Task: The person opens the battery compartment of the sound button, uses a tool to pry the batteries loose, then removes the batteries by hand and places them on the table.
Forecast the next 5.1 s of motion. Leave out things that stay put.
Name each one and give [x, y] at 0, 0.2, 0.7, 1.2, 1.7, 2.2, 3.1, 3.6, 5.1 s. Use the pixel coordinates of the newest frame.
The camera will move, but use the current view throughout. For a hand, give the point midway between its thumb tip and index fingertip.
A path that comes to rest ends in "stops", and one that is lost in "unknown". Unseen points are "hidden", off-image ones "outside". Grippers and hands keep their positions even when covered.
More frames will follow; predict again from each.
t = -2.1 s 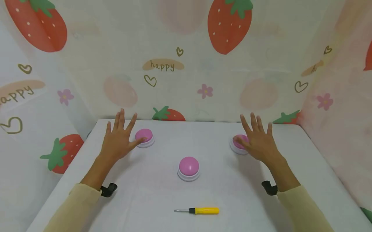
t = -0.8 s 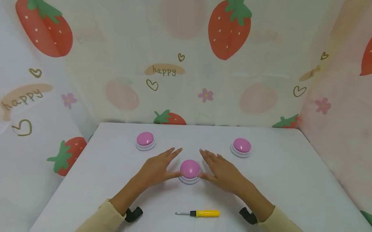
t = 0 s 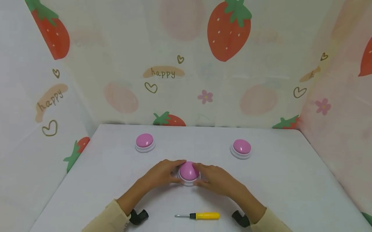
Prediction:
pink and white sound button: [189, 173] [188, 173] [189, 174] [190, 174] [191, 173] [192, 171] [194, 160] [194, 160] [194, 166]
left hand: [183, 169] [183, 168] [184, 169] [185, 168] [185, 167] [185, 165] [185, 160] [184, 158] [187, 160]
right hand: [190, 171] [190, 171] [190, 171] [191, 172] [191, 171] [193, 168] [197, 159] [198, 157] [195, 163]

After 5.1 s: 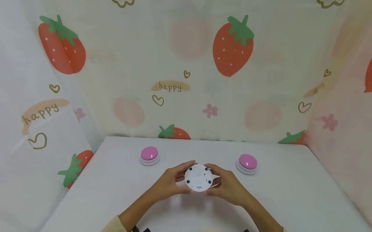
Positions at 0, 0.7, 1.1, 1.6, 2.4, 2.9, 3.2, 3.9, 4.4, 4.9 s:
pink and white sound button: [198, 178] [200, 182] [199, 187] [199, 188] stops
white battery cover: [199, 182] [200, 185] [200, 190] [200, 192] [200, 194] [199, 194] stops
left hand: [192, 172] [194, 176] [193, 181] [194, 183] [195, 184] stops
right hand: [199, 175] [200, 179] [200, 183] [201, 184] [201, 185] [197, 186] [198, 186] [197, 192] [197, 194] [199, 196]

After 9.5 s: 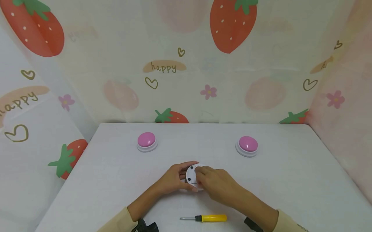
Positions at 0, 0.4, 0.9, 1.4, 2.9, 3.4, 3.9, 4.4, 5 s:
white battery cover: [195, 180] [195, 179] [196, 179] [213, 176] [276, 172] [282, 171] [278, 171] [277, 175] [278, 175]
right hand: [197, 180] [198, 178] [202, 177] [212, 173] [271, 171] [276, 168] [276, 171] [277, 172] [275, 174]

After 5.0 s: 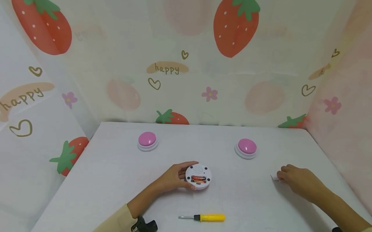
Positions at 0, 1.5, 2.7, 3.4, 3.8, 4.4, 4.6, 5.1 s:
yellow-handled screwdriver: [203, 218] [203, 218] [202, 217] [203, 215] [204, 202] [213, 177] [215, 172] [220, 168]
right hand: [273, 176] [228, 194] [204, 214] [205, 209] [206, 201] [212, 178] [214, 175] [219, 169]

